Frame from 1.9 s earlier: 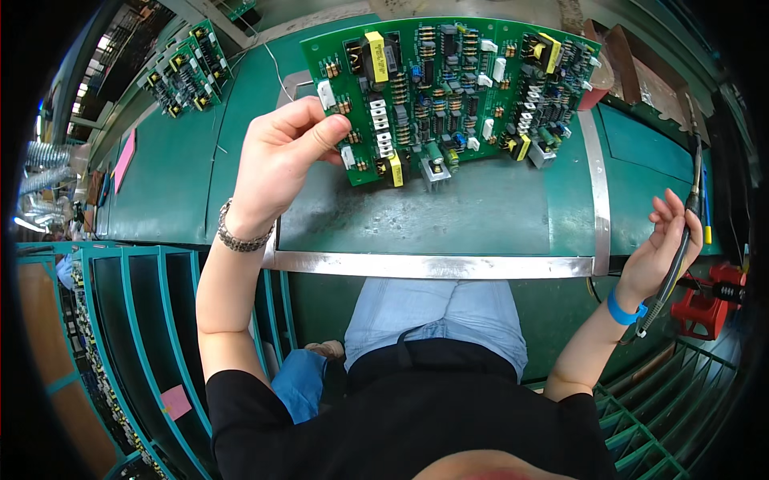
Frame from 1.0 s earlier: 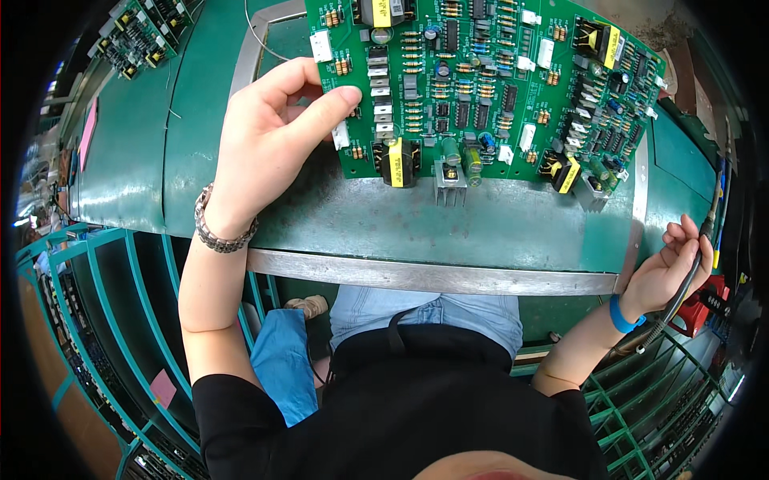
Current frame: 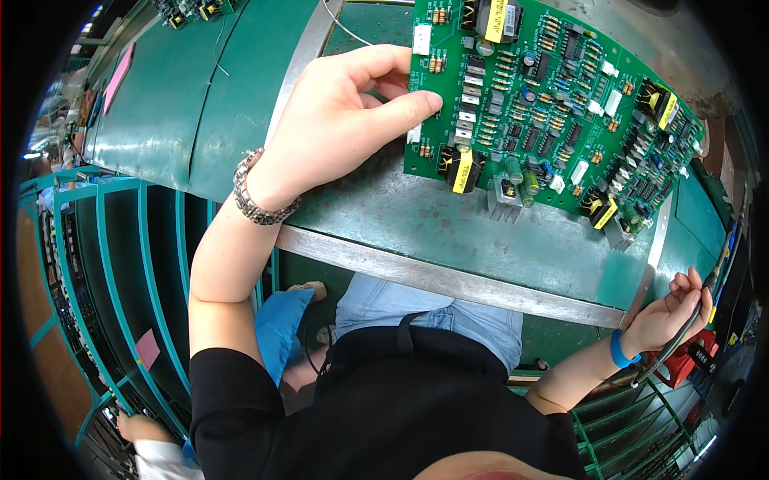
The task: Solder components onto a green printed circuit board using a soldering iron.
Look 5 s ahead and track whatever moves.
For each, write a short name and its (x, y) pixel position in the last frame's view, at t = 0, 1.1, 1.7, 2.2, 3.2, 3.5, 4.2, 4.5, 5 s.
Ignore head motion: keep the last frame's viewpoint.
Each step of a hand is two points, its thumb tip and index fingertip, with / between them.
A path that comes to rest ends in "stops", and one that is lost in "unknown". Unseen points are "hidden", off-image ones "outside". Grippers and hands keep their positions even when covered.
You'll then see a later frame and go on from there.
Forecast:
green circuit board with yellow transformers: (583, 110) (583, 109) (581, 118) (578, 120) (580, 137) (577, 141) (571, 149) (566, 148) (561, 150)
left hand: (428, 104)/(434, 79) (443, 75)/(425, 96) (420, 100)/(440, 75) (439, 107)/(441, 87) (446, 157)/(457, 71) (427, 156)/(448, 61) (440, 168)/(449, 74) (437, 162)/(443, 74) (440, 155)/(444, 72)

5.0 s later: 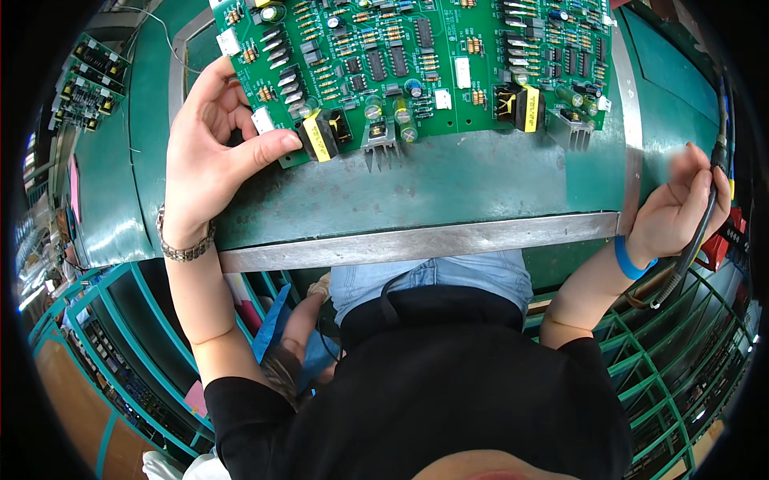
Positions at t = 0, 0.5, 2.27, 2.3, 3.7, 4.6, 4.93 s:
green circuit board with yellow transformers: (439, 54) (439, 59) (439, 54) (440, 55) (408, 43) (401, 44) (414, 47)
left hand: (297, 133)/(268, 55) (296, 133)/(270, 57) (289, 136)/(274, 57) (290, 136)/(275, 58) (278, 128)/(257, 59) (272, 131)/(253, 61) unknown

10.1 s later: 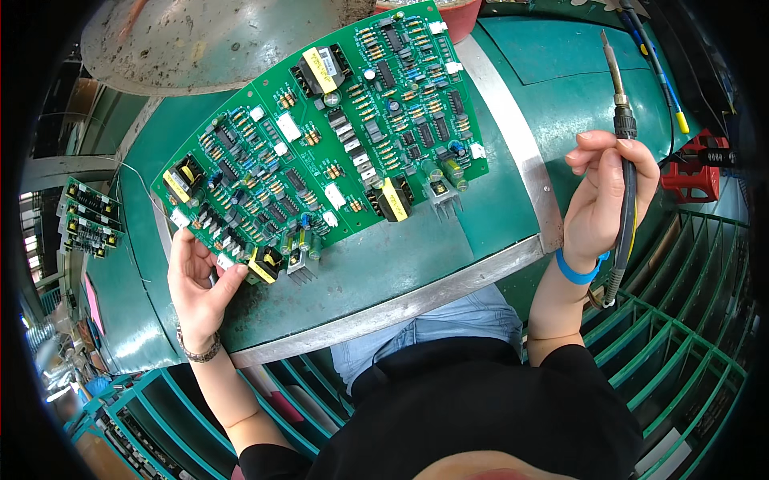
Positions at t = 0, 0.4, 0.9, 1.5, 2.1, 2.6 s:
green circuit board with yellow transformers: (318, 154) (324, 152) (325, 152) (271, 168) (253, 314) (144, 414)
black soldering iron: (627, 154) (628, 150) (628, 143) (623, 136) (618, 132) (617, 126)
left hand: (242, 264)/(210, 220) (243, 266)/(211, 220) (246, 262)/(210, 205) (229, 250)/(192, 195) (225, 318)/(182, 301) (141, 424)/(132, 433)
right hand: (615, 155)/(623, 140) (616, 154)/(624, 139) (616, 152)/(622, 132) (613, 128)/(609, 111) (603, 117)/(600, 98) (601, 115)/(597, 95)

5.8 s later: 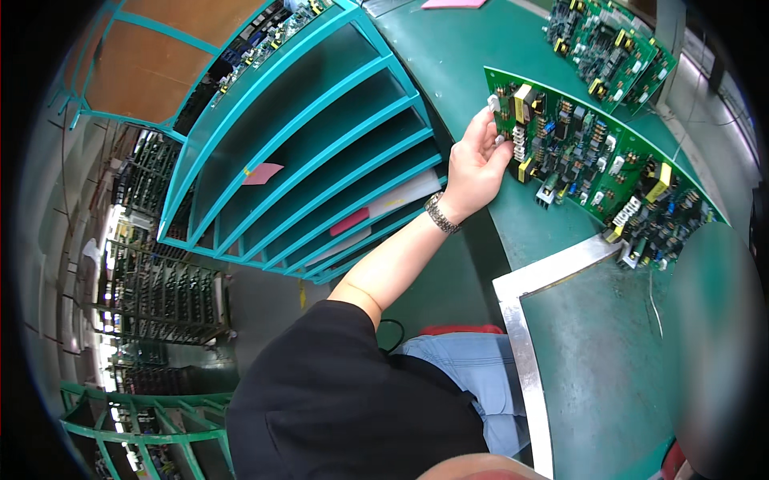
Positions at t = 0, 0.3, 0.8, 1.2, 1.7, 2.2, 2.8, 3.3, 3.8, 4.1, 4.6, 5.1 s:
green circuit board with yellow transformers: (607, 168) (594, 154) (572, 118) (573, 82) (536, 66) (562, 45) (591, 67) (595, 60) stops
green circuit board with yellow transformers: (276, 36) (276, 36) (276, 36) (276, 36) (276, 36) (276, 36) (276, 36) (276, 36) (276, 36) (276, 36) (276, 36) (293, 30)
left hand: (509, 146)/(499, 102) (502, 139)/(495, 108) (486, 96)/(491, 88) (470, 64)/(472, 58) (454, 39)/(460, 36) (497, 4)/(504, 4) (537, 10)/(536, 12) (368, 381)/(171, 429) (143, 432)/(150, 457) (166, 405)/(150, 440) (272, 21)/(269, 19) (291, 35)/(288, 37)

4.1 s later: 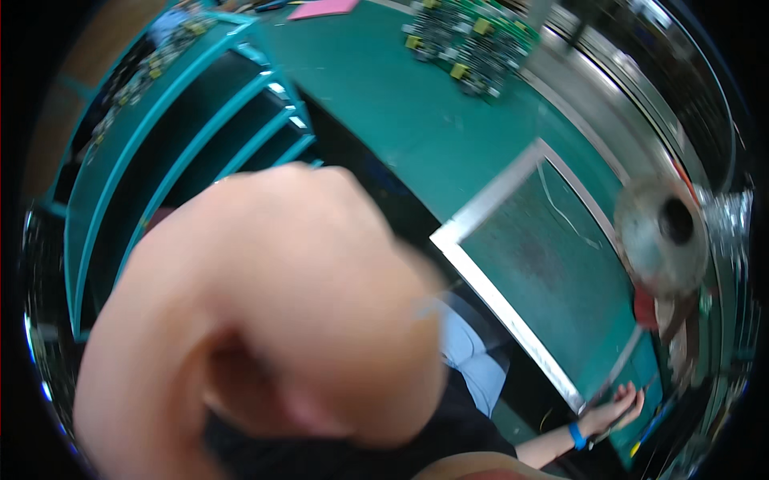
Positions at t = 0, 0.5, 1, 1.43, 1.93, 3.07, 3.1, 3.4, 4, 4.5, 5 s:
green circuit board with yellow transformers: (166, 53) (166, 53) (172, 56) (167, 62) (162, 76) (154, 92) stops
left hand: (369, 448)/outside (161, 43)/(156, 42) (168, 62)/(163, 67) (164, 62)/(156, 66) (151, 93)/(147, 95) (482, 73)/(495, 59) (484, 71)/(492, 60) (483, 67)/(476, 63) (471, 64)/(456, 63) (462, 69)/(457, 61) (455, 73)/(495, 50)
right hand: (636, 395)/(641, 390) (642, 394)/(646, 386) (641, 370)/(645, 365) (642, 355)/(646, 350) (634, 386)/(638, 381) (652, 328)/(655, 319) (652, 328)/(655, 318) (647, 327)/(651, 317) (638, 329)/(643, 318) (645, 336)/(651, 327) (633, 384)/(638, 378)

